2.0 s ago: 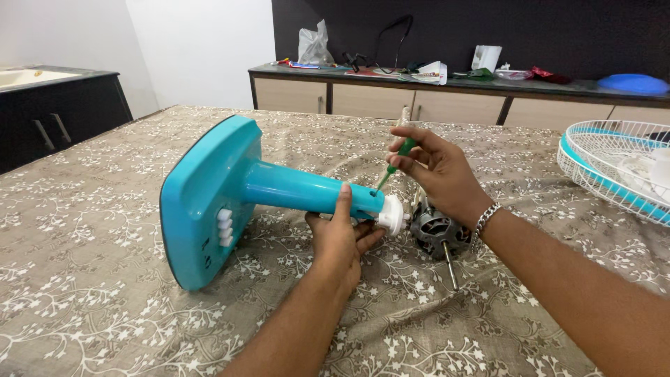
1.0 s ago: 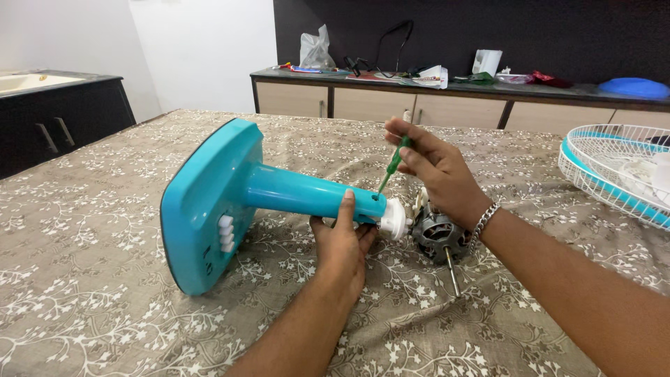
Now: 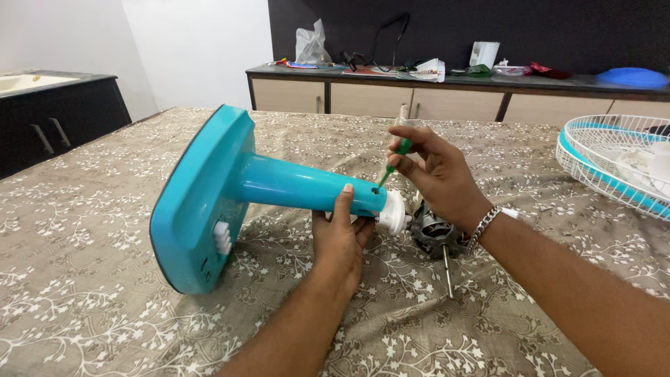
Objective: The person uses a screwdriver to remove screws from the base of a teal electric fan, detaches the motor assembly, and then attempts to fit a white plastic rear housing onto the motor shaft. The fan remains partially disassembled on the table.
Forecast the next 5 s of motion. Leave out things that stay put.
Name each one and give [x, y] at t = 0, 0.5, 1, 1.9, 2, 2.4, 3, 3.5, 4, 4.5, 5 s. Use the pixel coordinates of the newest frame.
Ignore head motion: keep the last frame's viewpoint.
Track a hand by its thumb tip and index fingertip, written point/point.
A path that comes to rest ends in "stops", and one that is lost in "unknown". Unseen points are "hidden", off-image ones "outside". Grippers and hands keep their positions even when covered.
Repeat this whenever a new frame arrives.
right hand: [394, 165]/[386, 132] [398, 164]/[391, 130] [406, 160]/[397, 132] [406, 160]/[400, 128] [400, 164]/[391, 130] [402, 161]/[396, 118] [395, 162]/[385, 129] [407, 158]/[395, 121] [407, 154]/[393, 128] [404, 157]/[393, 127] [404, 160]/[393, 130]

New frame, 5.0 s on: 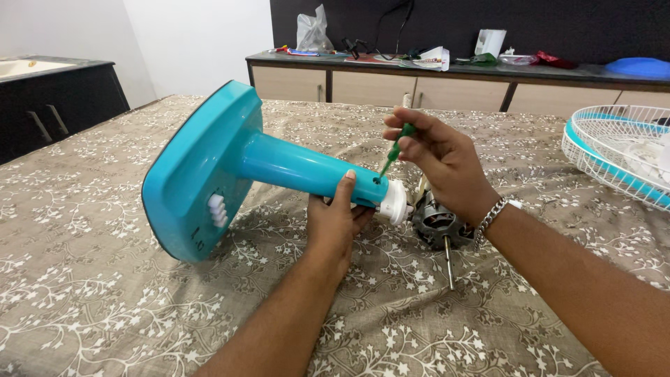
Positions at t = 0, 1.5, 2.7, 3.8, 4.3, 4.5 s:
right hand: [408, 149]/[398, 117] [401, 151]/[394, 120] [399, 151]/[390, 122] [388, 149]/[380, 109] [378, 138]/[373, 124] [405, 124]/[402, 120]

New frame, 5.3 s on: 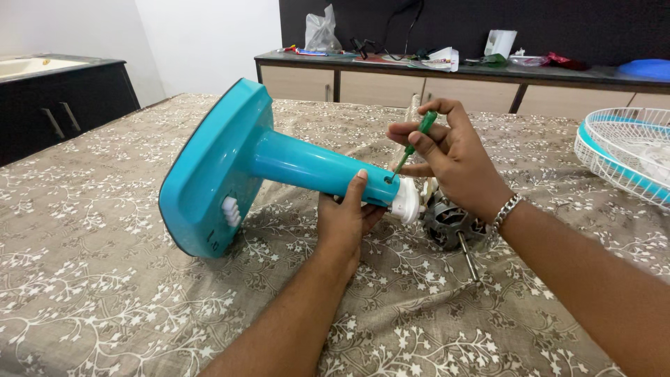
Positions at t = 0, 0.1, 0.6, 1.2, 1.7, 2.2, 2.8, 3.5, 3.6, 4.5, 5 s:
green screwdriver: [414, 143] [414, 145] [419, 142] [418, 146] [422, 147] [418, 147] [422, 147] [406, 151] [402, 153] [406, 146] [402, 146]
right hand: [417, 136]/[418, 118] [417, 138]/[419, 119] [425, 131]/[425, 119] [422, 138]/[424, 126] [429, 134]/[432, 121] [423, 137]/[427, 124] [430, 134]/[432, 121] [410, 145]/[395, 118] [409, 151]/[388, 118] [415, 142]/[404, 104] [407, 147]/[398, 116]

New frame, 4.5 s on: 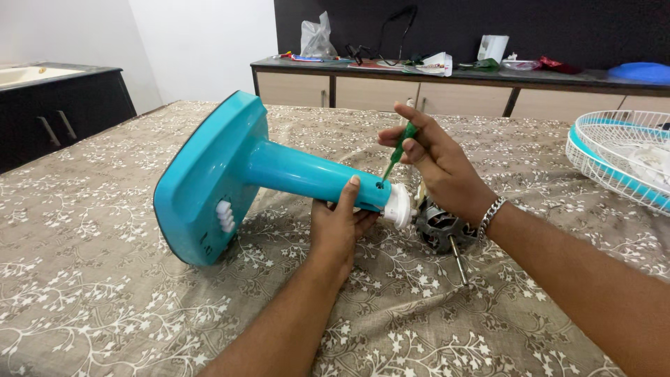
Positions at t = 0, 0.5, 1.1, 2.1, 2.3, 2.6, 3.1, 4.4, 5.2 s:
green screwdriver: [399, 151] [395, 150] [398, 151] [396, 151] [396, 151] [398, 148] [394, 151] [404, 147] [549, 225]
right hand: [407, 146]/[396, 109] [400, 151]/[390, 121] [391, 153]/[393, 120] [397, 150]/[393, 133] [397, 150]/[395, 132] [397, 150]/[397, 111] [398, 154]/[390, 111] [407, 143]/[406, 127] [529, 220]/[533, 209]

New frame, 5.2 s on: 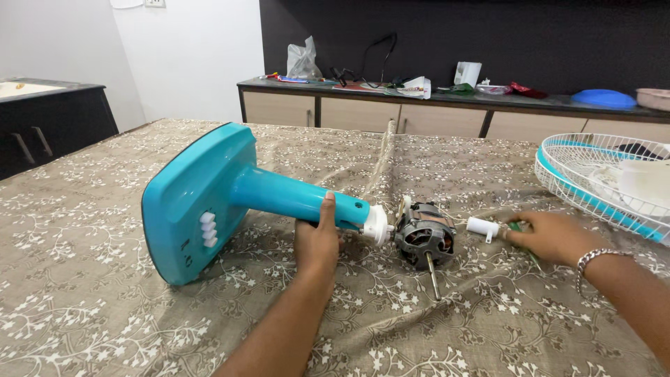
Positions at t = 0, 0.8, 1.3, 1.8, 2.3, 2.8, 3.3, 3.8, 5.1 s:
teal table fan body with motor: [267, 194] [273, 175] [279, 177] [274, 157] [271, 164] [270, 169] [270, 165] [265, 171] [270, 184]
left hand: [330, 200]/[328, 211] [318, 195]/[318, 188] [329, 194]/[326, 188] [318, 162]/[321, 156] [317, 157]/[330, 157] [315, 161]/[317, 162] [312, 154]/[317, 161] [305, 159]/[312, 168] [290, 169]/[312, 181]
right hand: [506, 236]/[509, 226] [437, 194]/[432, 215] [440, 194]/[437, 207] [444, 175]/[470, 131] [444, 196]/[477, 140] [436, 207]/[470, 155] [469, 195]/[493, 177] [487, 205]/[420, 243] [434, 178]/[412, 195]

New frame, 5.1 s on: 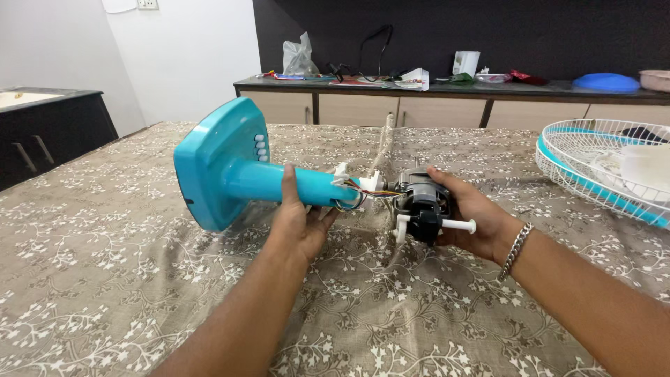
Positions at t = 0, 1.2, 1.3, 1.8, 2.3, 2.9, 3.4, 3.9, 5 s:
teal table fan body with motor: [264, 181] [256, 195] stops
white plastic motor housing: [644, 170] [644, 170] [644, 170] [644, 170] [644, 170] [644, 170] hidden hidden [435, 141]
left hand: [285, 165]/[309, 177] [299, 196]/[310, 217] [320, 207]/[315, 240] [390, 184]/[369, 174] [419, 273]/[415, 191] [420, 270]/[412, 185] [425, 251]/[408, 182] [435, 193]/[412, 142] [430, 194]/[376, 124]
right hand: [432, 170]/[411, 188] [454, 175]/[446, 184] [476, 170]/[463, 182] [504, 207]/[511, 204] [480, 211]/[484, 208] [536, 186]/[560, 180] unknown

